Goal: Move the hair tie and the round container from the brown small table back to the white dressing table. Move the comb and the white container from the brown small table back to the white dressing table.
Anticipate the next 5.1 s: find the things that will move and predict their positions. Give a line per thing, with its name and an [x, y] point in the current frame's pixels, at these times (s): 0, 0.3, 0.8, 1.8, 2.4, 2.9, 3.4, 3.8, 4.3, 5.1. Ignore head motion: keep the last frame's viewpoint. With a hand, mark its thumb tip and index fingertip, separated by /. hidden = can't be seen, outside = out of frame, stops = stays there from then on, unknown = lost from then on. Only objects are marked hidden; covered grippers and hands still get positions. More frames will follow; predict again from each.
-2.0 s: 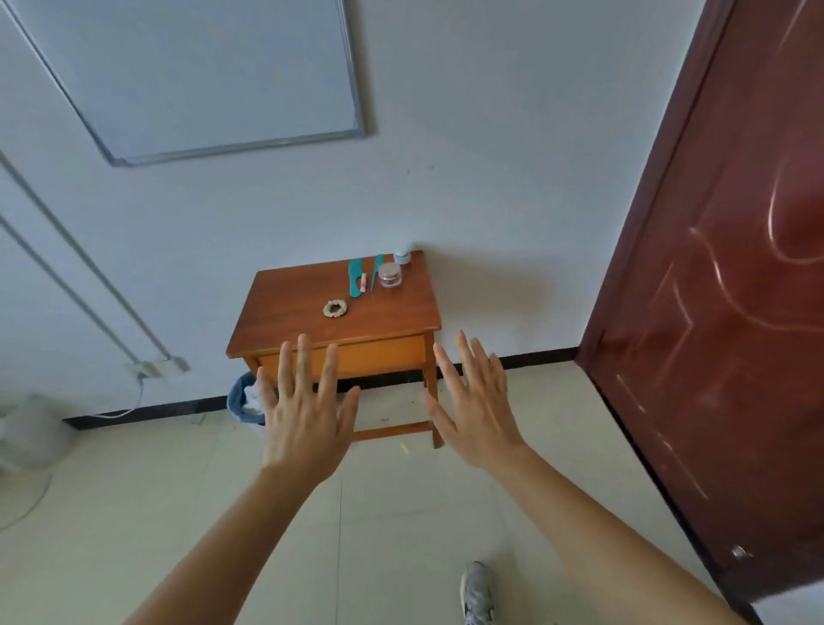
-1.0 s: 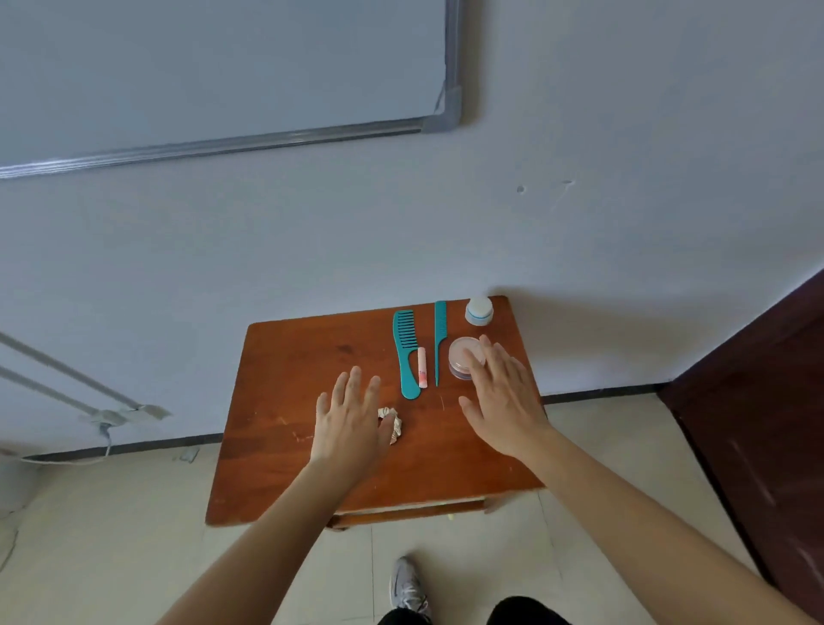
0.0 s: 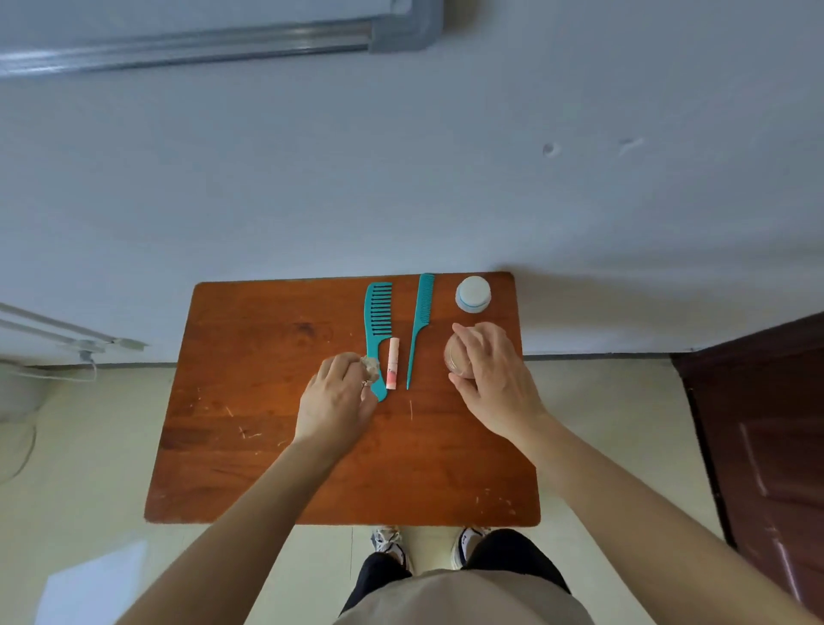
beige scrunchie hair tie: [368, 370] [406, 309] [571, 517] hidden hidden outside outside outside stops
round pink powder container: [458, 354] [496, 325] outside hidden hidden hidden outside hidden hidden hidden
left hand: [371, 391]/[366, 376] [390, 334]/[383, 319] [545, 514]/[547, 503] unknown
right hand: [453, 379]/[458, 326] [484, 349]/[508, 291] outside unknown

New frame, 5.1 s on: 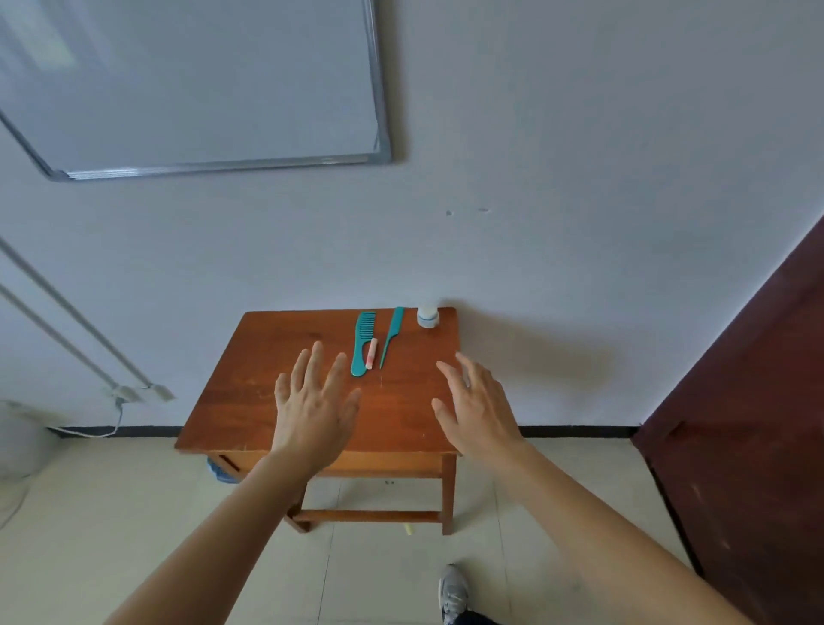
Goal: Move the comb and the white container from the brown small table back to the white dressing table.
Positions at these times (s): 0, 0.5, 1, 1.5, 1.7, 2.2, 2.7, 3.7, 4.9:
teal wide-tooth comb: [362, 341] [362, 341] [362, 341] [362, 341] [358, 334] [350, 339] [453, 299] hidden hidden
pink lip balm tube: [371, 353] [371, 353] [370, 344] [403, 359] [409, 369] [405, 361] [475, 380] hidden hidden
left hand: [358, 386]/[343, 350] [346, 318]/[337, 295] [333, 347]/[335, 335] [362, 339]/[341, 333] [350, 341]/[344, 335] [329, 346]/[333, 341] [411, 297]/[421, 290] unknown
right hand: [435, 394]/[442, 357] [385, 311]/[385, 291] [357, 336]/[369, 319] [393, 358]/[408, 330] [404, 372]/[412, 347] [401, 368]/[408, 342] [462, 387]/[482, 370] unknown

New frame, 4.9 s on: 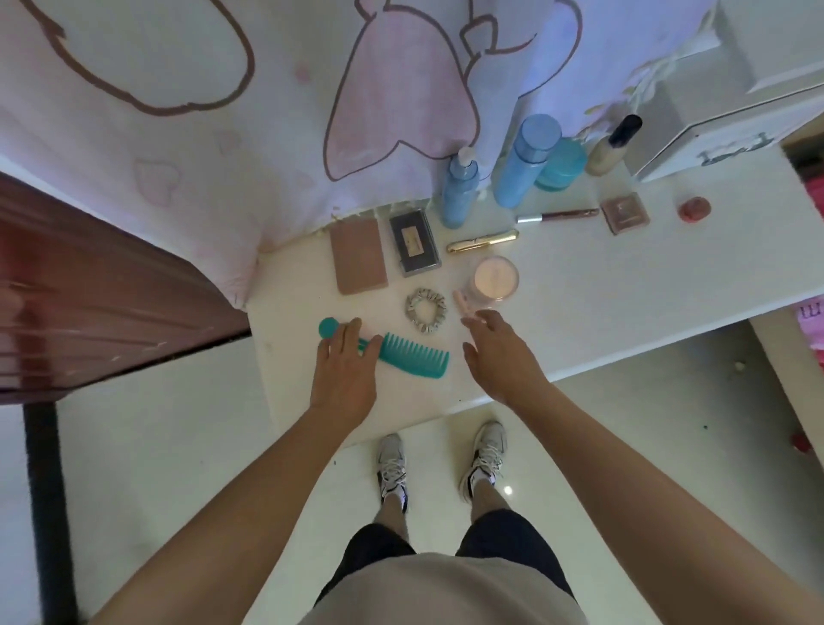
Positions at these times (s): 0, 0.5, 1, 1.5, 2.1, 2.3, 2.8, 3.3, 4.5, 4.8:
left hand: [354, 388]/[365, 353] [363, 346]/[352, 307] [78, 546]/outside unknown
right hand: [467, 344]/[467, 318] [458, 336]/[460, 301] [248, 424]/[229, 346] outside outside outside outside outside outside outside

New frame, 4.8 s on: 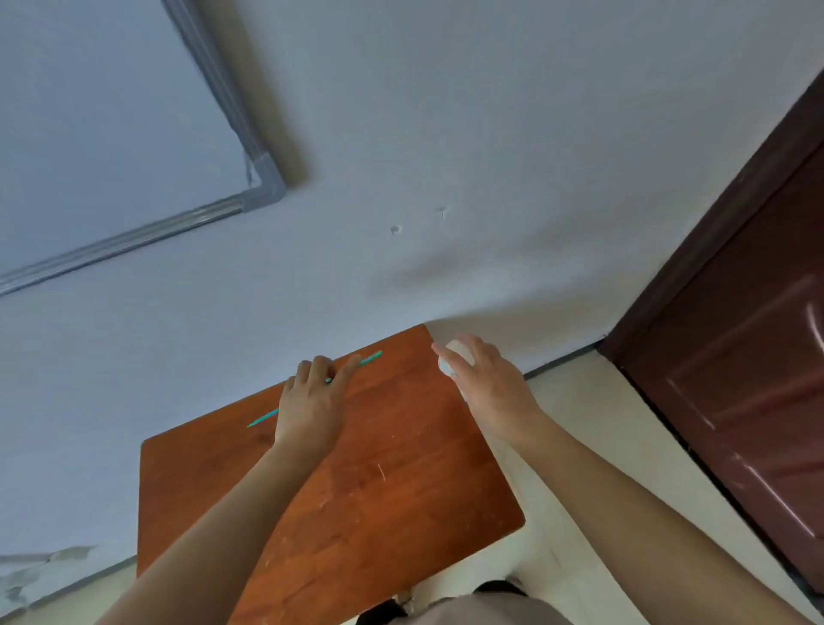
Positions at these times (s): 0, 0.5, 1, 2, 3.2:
teal rat-tail comb: [330, 380] [509, 322] outside hidden hidden
small white jar: [455, 357] [725, 421] hidden hidden hidden
left hand: [321, 409]/[350, 360] [494, 328]/[546, 310] outside unknown
right hand: [470, 388]/[442, 345] [706, 446]/[739, 396] unknown

